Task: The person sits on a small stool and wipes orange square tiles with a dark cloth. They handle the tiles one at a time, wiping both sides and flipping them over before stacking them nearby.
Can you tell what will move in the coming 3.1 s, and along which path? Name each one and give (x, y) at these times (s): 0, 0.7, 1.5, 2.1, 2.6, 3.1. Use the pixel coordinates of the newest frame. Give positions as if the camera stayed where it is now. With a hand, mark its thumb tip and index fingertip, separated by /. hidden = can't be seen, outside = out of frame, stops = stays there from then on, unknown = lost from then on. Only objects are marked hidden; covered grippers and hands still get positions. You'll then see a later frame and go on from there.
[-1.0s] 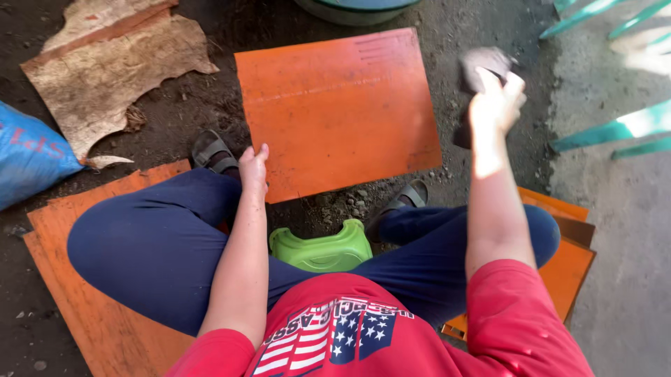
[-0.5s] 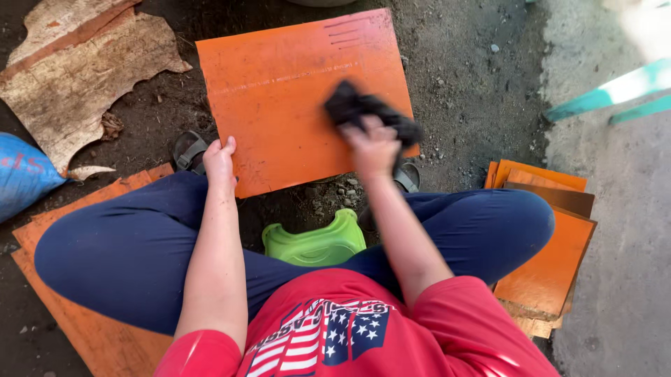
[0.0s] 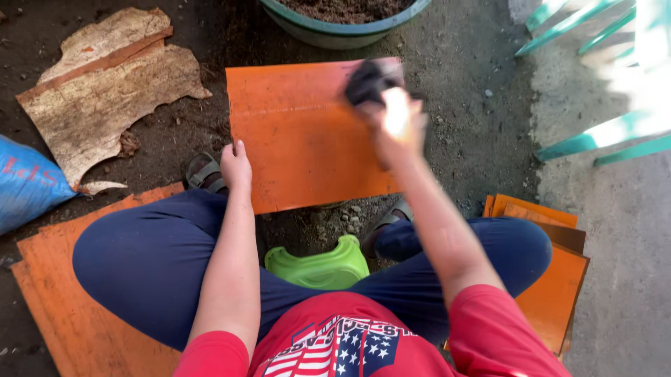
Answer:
orange square tile: (317, 134) (328, 142) (344, 128) (356, 145) (345, 135) (342, 126)
dark cloth: (372, 92) (422, 111) (300, 156) (321, 50) (334, 76) (313, 163)
left hand: (239, 141)/(240, 147) (247, 152)/(243, 156) (264, 183)/(264, 174) (266, 197)/(268, 192) (231, 184)/(258, 175) (212, 179)/(248, 162)
right hand: (374, 119)/(379, 109) (425, 95)/(422, 84) (291, 187)/(265, 179) (300, 65)/(289, 59) (327, 82)/(309, 64) (311, 202)/(288, 189)

